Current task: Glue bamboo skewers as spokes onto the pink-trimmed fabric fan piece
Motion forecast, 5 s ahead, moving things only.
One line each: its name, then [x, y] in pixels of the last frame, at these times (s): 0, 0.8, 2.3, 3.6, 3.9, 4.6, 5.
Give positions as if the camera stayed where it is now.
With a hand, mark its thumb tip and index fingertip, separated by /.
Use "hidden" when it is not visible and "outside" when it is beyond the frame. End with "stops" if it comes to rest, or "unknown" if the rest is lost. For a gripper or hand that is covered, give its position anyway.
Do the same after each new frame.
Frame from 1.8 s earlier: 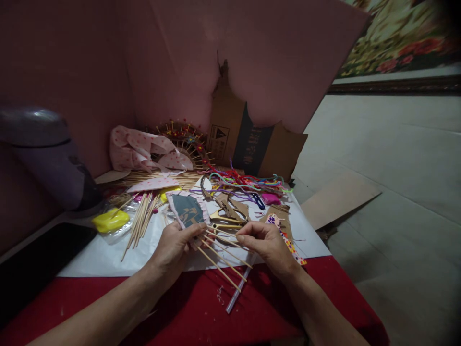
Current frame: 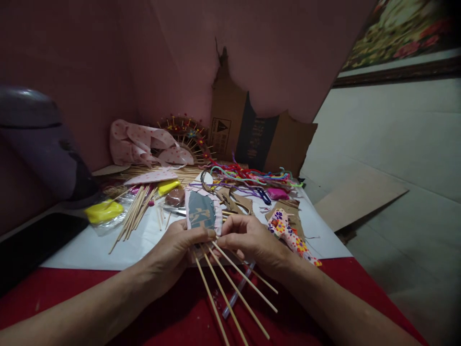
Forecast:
pink-trimmed fan piece with bamboo spokes: [202, 220] [203, 218] [203, 219] [195, 211] [198, 213] [200, 216] [201, 217]
left hand: [216, 234]/[218, 231] [220, 230]/[223, 230] [219, 231]/[226, 226] [212, 223]/[211, 223] [214, 225]/[215, 225] [220, 229]/[222, 227] [217, 230]/[221, 227]
right hand: [217, 242]/[223, 238] [217, 237]/[226, 235] [226, 213]/[225, 234] [234, 207]/[228, 223] [231, 213]/[228, 226] [227, 213]/[230, 229] [226, 225]/[229, 229]

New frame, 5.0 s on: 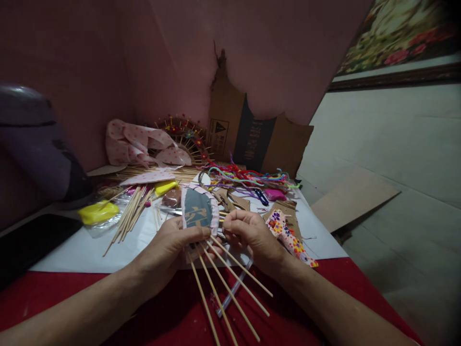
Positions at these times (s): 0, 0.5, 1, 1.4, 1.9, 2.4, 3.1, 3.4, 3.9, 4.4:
left hand: [215, 231]/[219, 228] [215, 231]/[219, 228] [217, 232]/[221, 226] [219, 236]/[220, 229] [222, 235]/[224, 231] [221, 238]/[227, 232] [218, 236]/[227, 230] [219, 235]/[227, 233] [219, 237]/[226, 234] [220, 239]/[227, 235]
right hand: [224, 226]/[227, 230] [225, 226]/[226, 228] [221, 219]/[224, 230] [217, 223]/[225, 236] [217, 225]/[229, 235] [222, 215]/[226, 237] [228, 210]/[225, 233] [223, 215]/[228, 238] [221, 216]/[227, 237] [218, 220]/[229, 238]

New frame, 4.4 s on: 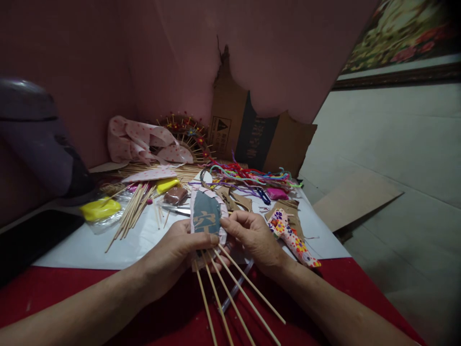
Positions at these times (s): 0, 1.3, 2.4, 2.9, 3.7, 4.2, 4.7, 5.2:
left hand: [223, 237]/[229, 234] [222, 238]/[224, 230] [220, 226]/[224, 231] [214, 216]/[223, 227] stops
right hand: [221, 218]/[231, 236] [220, 220]/[229, 234] [220, 221]/[230, 235] [220, 221]/[229, 236] [219, 223]/[228, 236] [218, 225]/[227, 237] stops

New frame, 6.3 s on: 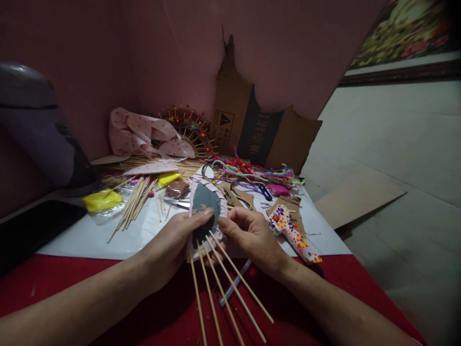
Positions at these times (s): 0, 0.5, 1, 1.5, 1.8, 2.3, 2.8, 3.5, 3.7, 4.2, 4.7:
right hand: [220, 220]/[228, 233] [219, 221]/[229, 235] [219, 223]/[227, 241] [218, 224]/[228, 246] [219, 224]/[227, 245] [217, 224]/[227, 245] [217, 227]/[229, 247] [217, 227]/[227, 246] [220, 220]/[228, 239] [218, 221]/[231, 233] [220, 219]/[230, 236]

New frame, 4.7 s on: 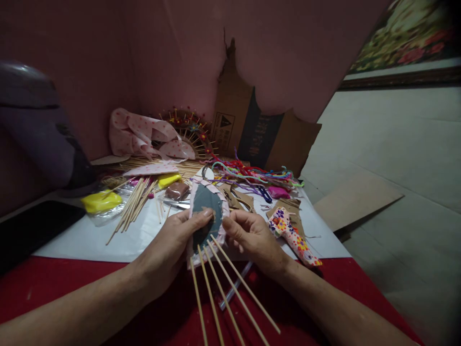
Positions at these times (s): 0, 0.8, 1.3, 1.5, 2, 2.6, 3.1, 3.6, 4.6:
pink-trimmed fan piece with bamboo spokes: [207, 216] [201, 216] [195, 215] [193, 213] [190, 211] [191, 211] [192, 212] [192, 213] [191, 206]
floral hot glue gun: [287, 232] [287, 232] [285, 227] [284, 224] [295, 212] [320, 193] [292, 219] [309, 210] [255, 209]
small brown cardboard scrap: [289, 213] [289, 213] [289, 213] [289, 213] [289, 202] [280, 191] [281, 219] stops
left hand: [217, 213]/[222, 222] [216, 213]/[217, 223] [209, 210]/[209, 219] [207, 209]/[208, 217] [201, 204]/[201, 213] [203, 207]/[202, 214] [204, 208]/[202, 216] [205, 209]/[204, 217] [202, 202]/[204, 211]
right hand: [221, 221]/[231, 238] [271, 181]/[260, 197] [284, 240]/[285, 218] [287, 234]/[283, 217] [295, 226]/[295, 214] [301, 210]/[301, 211] [290, 233]/[294, 229] [292, 228]/[302, 222] [249, 223]/[246, 238]

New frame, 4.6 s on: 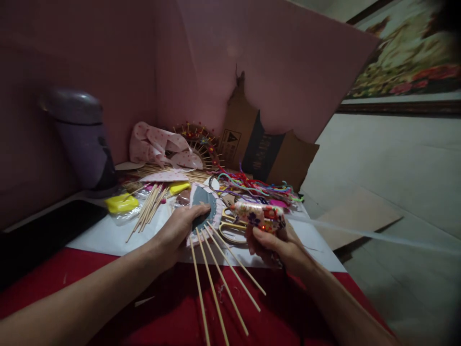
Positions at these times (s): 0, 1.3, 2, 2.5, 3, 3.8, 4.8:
pink-trimmed fan piece with bamboo spokes: [204, 211] [213, 217] [213, 218] [214, 217] [213, 217] [212, 216] [209, 214]
floral hot glue gun: [259, 217] [255, 245] [255, 246] [256, 245] [260, 239] [259, 244] [257, 245]
left hand: [214, 209]/[215, 216] [220, 215]/[220, 230] [220, 216]/[224, 229] [220, 216]/[223, 230] [221, 215]/[222, 230] [220, 214]/[224, 228] [216, 209]/[214, 223]
right hand: [254, 229]/[250, 242] [247, 261]/[250, 272] [246, 264]/[247, 271] [247, 262]/[243, 265] [250, 254]/[256, 267] [249, 263]/[249, 267] [250, 264]/[251, 269]

